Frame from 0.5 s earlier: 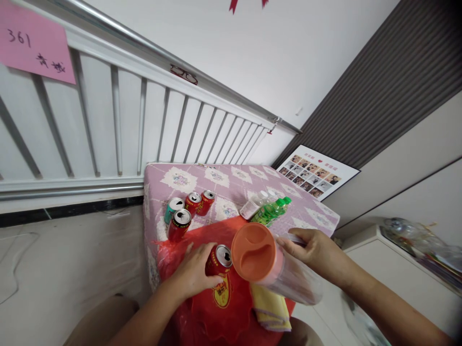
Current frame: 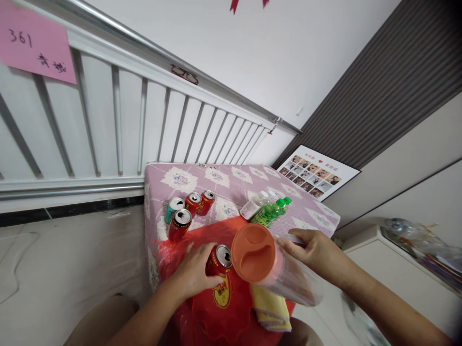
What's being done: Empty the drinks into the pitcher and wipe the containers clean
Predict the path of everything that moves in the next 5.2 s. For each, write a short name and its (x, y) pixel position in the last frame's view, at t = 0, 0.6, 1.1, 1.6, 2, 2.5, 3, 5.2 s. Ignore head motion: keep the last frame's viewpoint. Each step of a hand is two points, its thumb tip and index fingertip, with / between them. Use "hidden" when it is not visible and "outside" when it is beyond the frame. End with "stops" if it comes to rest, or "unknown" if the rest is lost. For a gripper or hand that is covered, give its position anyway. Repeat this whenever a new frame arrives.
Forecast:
red drink can: (219, 261) (218, 261) (218, 261) (217, 261) (217, 261) (218, 261) (217, 260) (219, 272)
clear pitcher with orange lid: (275, 266) (275, 266) (274, 266) (274, 265) (274, 265) (274, 265) (272, 265) (237, 215)
left hand: (219, 279)/(219, 246) (219, 279)/(219, 246) (218, 279)/(219, 245) (218, 279)/(218, 245) (219, 279)/(218, 246) (219, 279)/(219, 246) (218, 279)/(219, 246) (219, 292)/(218, 256)
right hand: (274, 237)/(300, 251) (275, 236)/(298, 250) (274, 236)/(298, 250) (273, 236)/(299, 250) (274, 236)/(298, 250) (272, 236)/(299, 250) (273, 238)/(296, 252) (267, 220)/(257, 221)

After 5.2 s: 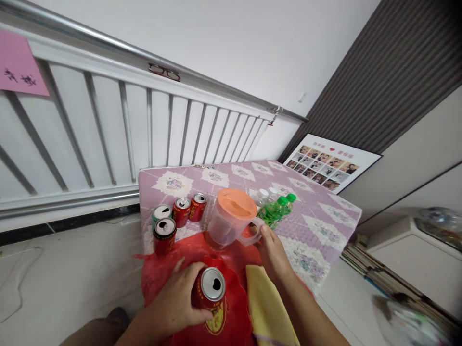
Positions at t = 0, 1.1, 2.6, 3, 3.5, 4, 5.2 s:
folded yellow cloth: (269, 308) (304, 319) (242, 293) (240, 300) (239, 302) (238, 302) (240, 308)
left hand: (206, 315)/(208, 269) (214, 315)/(214, 276) (211, 295)/(200, 270) (208, 311)/(205, 268) (213, 299)/(201, 269) (210, 313)/(205, 264) (212, 299)/(200, 264)
right hand: (262, 224)/(253, 224) (319, 316)/(293, 295) (252, 278)/(237, 253) (248, 287)/(234, 260) (246, 293)/(232, 264) (245, 291)/(231, 262) (246, 296)/(231, 268)

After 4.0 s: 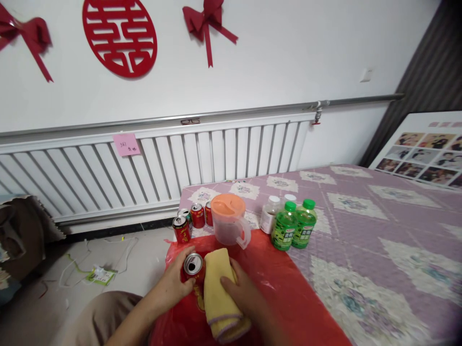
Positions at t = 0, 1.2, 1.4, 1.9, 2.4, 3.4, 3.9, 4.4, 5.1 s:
left hand: (190, 280)/(194, 246) (195, 274)/(191, 246) (190, 276)/(193, 245) (194, 271)/(188, 245) (190, 277)/(196, 247) (190, 276)/(195, 247) (192, 272)/(193, 246) (196, 270)/(189, 242) (197, 271)/(192, 239)

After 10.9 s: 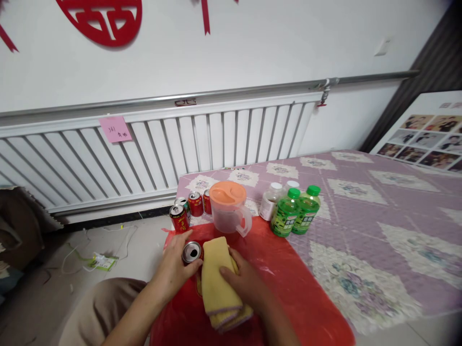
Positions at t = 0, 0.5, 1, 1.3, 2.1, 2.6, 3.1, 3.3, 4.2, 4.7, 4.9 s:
folded yellow cloth: (221, 282) (223, 283) (222, 280) (223, 284) (224, 285) (223, 279) (224, 282) (223, 279) (223, 278) (221, 273) (221, 271)
left hand: (196, 258)/(193, 231) (192, 263)/(200, 234) (193, 259)/(196, 234) (192, 263)/(200, 233) (190, 262)/(201, 233) (195, 257)/(198, 232) (197, 259)/(199, 230) (197, 257)/(198, 233) (197, 257)/(198, 232) (194, 262)/(205, 234) (197, 261)/(199, 232)

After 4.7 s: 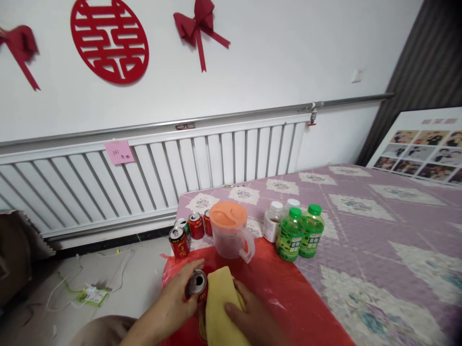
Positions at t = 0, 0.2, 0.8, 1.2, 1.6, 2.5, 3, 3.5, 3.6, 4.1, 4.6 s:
folded yellow cloth: (223, 309) (223, 307) (225, 312) (228, 318) (227, 320) (229, 324) (227, 320) (229, 326) stops
left hand: (192, 296)/(204, 262) (196, 294)/(198, 259) (196, 296)/(206, 263) (197, 292)/(195, 260) (194, 292)/(197, 260) (193, 296)/(200, 261) (197, 289)/(196, 260) (198, 291)/(197, 259) (198, 287)/(193, 258) (194, 294)/(199, 261) (197, 289)/(195, 259)

